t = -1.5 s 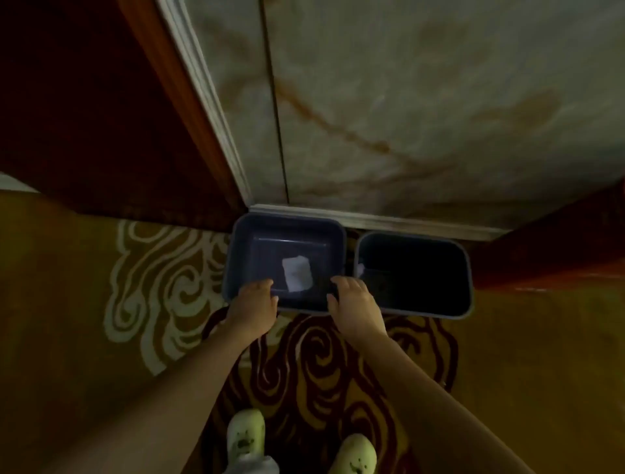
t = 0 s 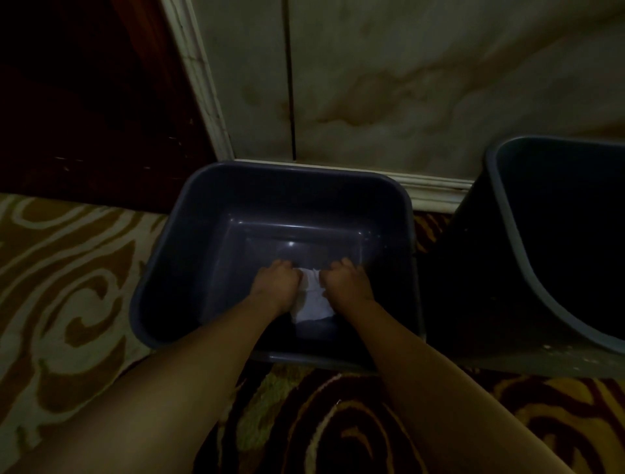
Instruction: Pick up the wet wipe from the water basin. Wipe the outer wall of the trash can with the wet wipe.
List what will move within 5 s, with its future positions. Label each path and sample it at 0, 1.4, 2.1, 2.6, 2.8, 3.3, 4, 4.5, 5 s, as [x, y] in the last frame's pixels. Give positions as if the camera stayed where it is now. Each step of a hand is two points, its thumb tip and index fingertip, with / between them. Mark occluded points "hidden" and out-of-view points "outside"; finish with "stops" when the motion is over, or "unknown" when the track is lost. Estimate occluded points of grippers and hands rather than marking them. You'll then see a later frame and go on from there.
white wet wipe: [311, 294] [367, 276] outside outside outside outside outside outside [615, 286]
gray plastic trash can: [542, 269] [542, 269] [530, 271] [517, 260] [522, 266] [621, 347] [593, 334] [543, 338] [523, 334]
left hand: [295, 284]/[294, 276] [348, 163]/[371, 166] outside outside outside outside [583, 270]/[620, 308] [512, 295]/[544, 318] [503, 289]/[503, 299]
right hand: [325, 283]/[322, 273] [385, 256]/[380, 274] outside outside outside outside outside outside outside/[613, 299]

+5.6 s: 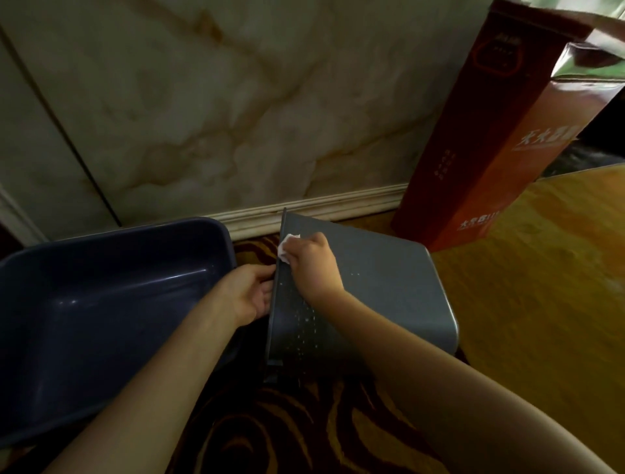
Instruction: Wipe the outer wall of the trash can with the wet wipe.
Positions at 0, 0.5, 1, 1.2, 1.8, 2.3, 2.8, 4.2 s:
white wet wipe: [288, 248] [286, 295] [404, 272] [409, 271] [381, 300] [283, 329] [434, 324] [408, 254]
gray plastic trash can: [353, 296] [356, 298] [353, 300] [353, 300] [357, 306] [359, 304] [358, 301] [384, 290]
left hand: [279, 269]/[290, 271] [280, 275]/[292, 278] [281, 271]/[291, 275] [281, 270]/[291, 273] [279, 272]/[288, 277] [282, 270]/[292, 278] [281, 268]/[294, 276] [309, 211]/[319, 222]
right hand: [297, 251]/[287, 256] [300, 310]/[287, 305] [407, 275]/[401, 267] [414, 268]/[407, 275] [389, 311]/[379, 300] [285, 350]/[273, 340] [435, 334]/[433, 322] [410, 266]/[403, 252]

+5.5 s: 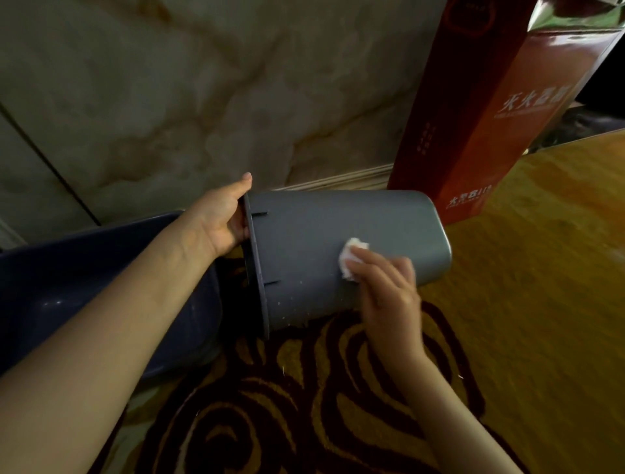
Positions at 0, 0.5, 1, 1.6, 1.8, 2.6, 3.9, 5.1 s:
white wet wipe: [352, 258] [285, 274] [396, 238] [266, 245] [272, 263] [312, 232] [333, 245] [328, 263]
gray plastic trash can: [342, 252] [341, 248] [336, 241] [332, 237] [332, 237] [330, 237] [328, 233] [341, 287]
left hand: [255, 174]/[269, 185] [254, 169]/[268, 182] [241, 159]/[268, 180] [254, 200]/[280, 209] [255, 198]/[278, 205] [252, 190]/[272, 196] [257, 221]/[275, 221] [251, 189]/[258, 202]
right hand: [362, 279]/[350, 263] [289, 293]/[277, 277] [398, 249]/[391, 240] [268, 263]/[259, 250] [276, 277]/[266, 263] [318, 251]/[308, 238] [335, 255]/[330, 247] [334, 280]/[329, 273]

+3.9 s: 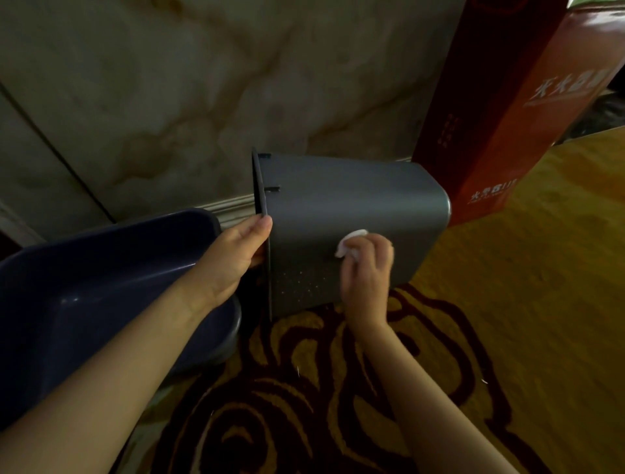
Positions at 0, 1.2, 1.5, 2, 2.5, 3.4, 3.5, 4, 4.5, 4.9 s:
white wet wipe: [351, 243] [346, 262] [446, 249] [266, 274] [335, 264] [409, 245] [376, 239] [320, 249] [349, 251] [353, 259]
gray plastic trash can: [347, 231] [359, 288] [355, 288] [355, 278] [356, 280] [341, 273] stops
left hand: [272, 218]/[290, 219] [265, 185]/[273, 199] [262, 184]/[267, 198] [256, 179]/[282, 192] [264, 205]/[282, 206] [260, 247]/[272, 242] [261, 251]/[274, 251] [261, 251]/[274, 249] [259, 264]/[286, 261] [265, 271]/[284, 262]
right hand: [353, 253]/[347, 245] [352, 280]/[347, 273] [449, 257]/[447, 246] [275, 294]/[265, 274] [344, 283]/[337, 273] [413, 243]/[410, 237] [381, 244]/[376, 235] [326, 255]/[317, 249] [352, 254]/[347, 246] [364, 268]/[350, 258]

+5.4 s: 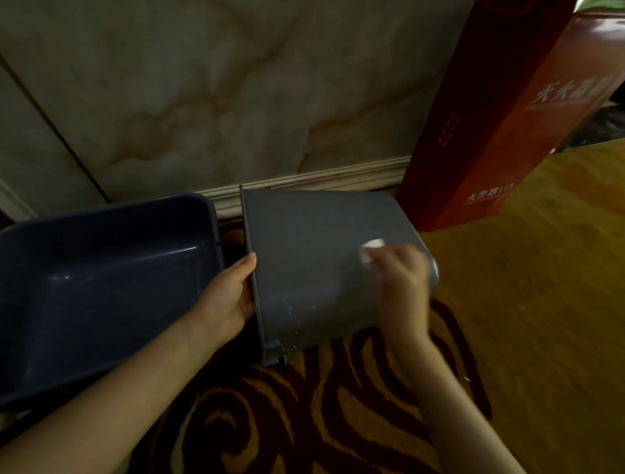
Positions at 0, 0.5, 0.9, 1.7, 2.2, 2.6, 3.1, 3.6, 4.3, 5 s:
white wet wipe: [371, 251] [408, 257] [435, 306] [369, 235] [273, 248] [421, 234] [293, 244] [429, 233] [325, 195] [245, 230]
gray plastic trash can: [332, 266] [335, 269] [336, 269] [332, 258] [333, 256] [328, 254] [334, 249] [336, 258] [337, 247] [336, 237]
left hand: [257, 254]/[274, 249] [260, 279]/[285, 283] [262, 296]/[286, 295] [265, 245]/[286, 241] [259, 248]/[282, 247] [270, 237]/[290, 239] [266, 217]/[286, 209] [248, 190]/[264, 196] [242, 178]/[268, 190] [245, 189]/[266, 195]
right hand: [374, 268]/[368, 253] [413, 268]/[406, 256] [443, 306]/[435, 300] [372, 249]/[366, 235] [289, 255]/[272, 248] [429, 243]/[423, 230] [304, 259]/[292, 237] [434, 246]/[430, 228] [335, 210]/[321, 198] [263, 241]/[247, 226]

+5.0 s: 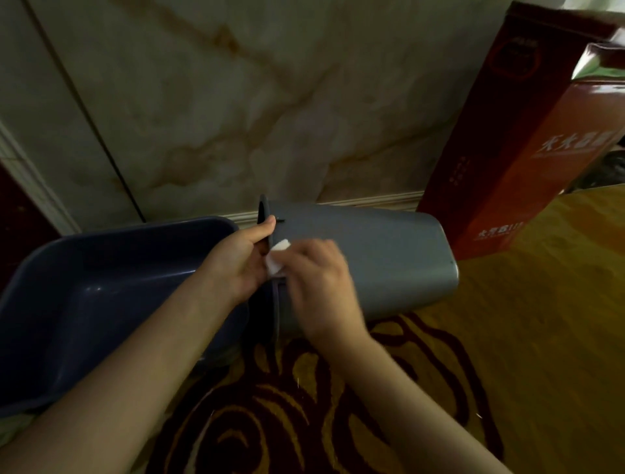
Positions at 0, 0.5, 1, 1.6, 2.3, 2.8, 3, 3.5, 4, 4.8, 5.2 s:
white wet wipe: [277, 256] [430, 253] [312, 267] [287, 283] [461, 252] [284, 231] [302, 218] [289, 214] [309, 277] [384, 275] [424, 265]
gray plastic trash can: [356, 266] [352, 264] [351, 263] [350, 260] [351, 262] [355, 264] [354, 265] [357, 270] [357, 268] [348, 263] [342, 252]
left hand: [277, 219]/[295, 225] [279, 215]/[291, 223] [278, 211]/[287, 220] [278, 206]/[286, 216] [277, 208]/[286, 213] [275, 215]/[292, 225] [275, 214]/[292, 220] [279, 244]/[297, 227] [280, 237]/[294, 225] [274, 316]/[291, 282] [281, 264]/[286, 236]
right hand: [293, 267]/[280, 253] [438, 262]/[428, 248] [324, 283]/[313, 267] [296, 298]/[285, 282] [469, 259]/[465, 245] [297, 244]/[286, 236] [312, 232]/[302, 225] [305, 224]/[290, 215] [324, 287]/[310, 270] [388, 286]/[387, 268] [428, 271]/[430, 257]

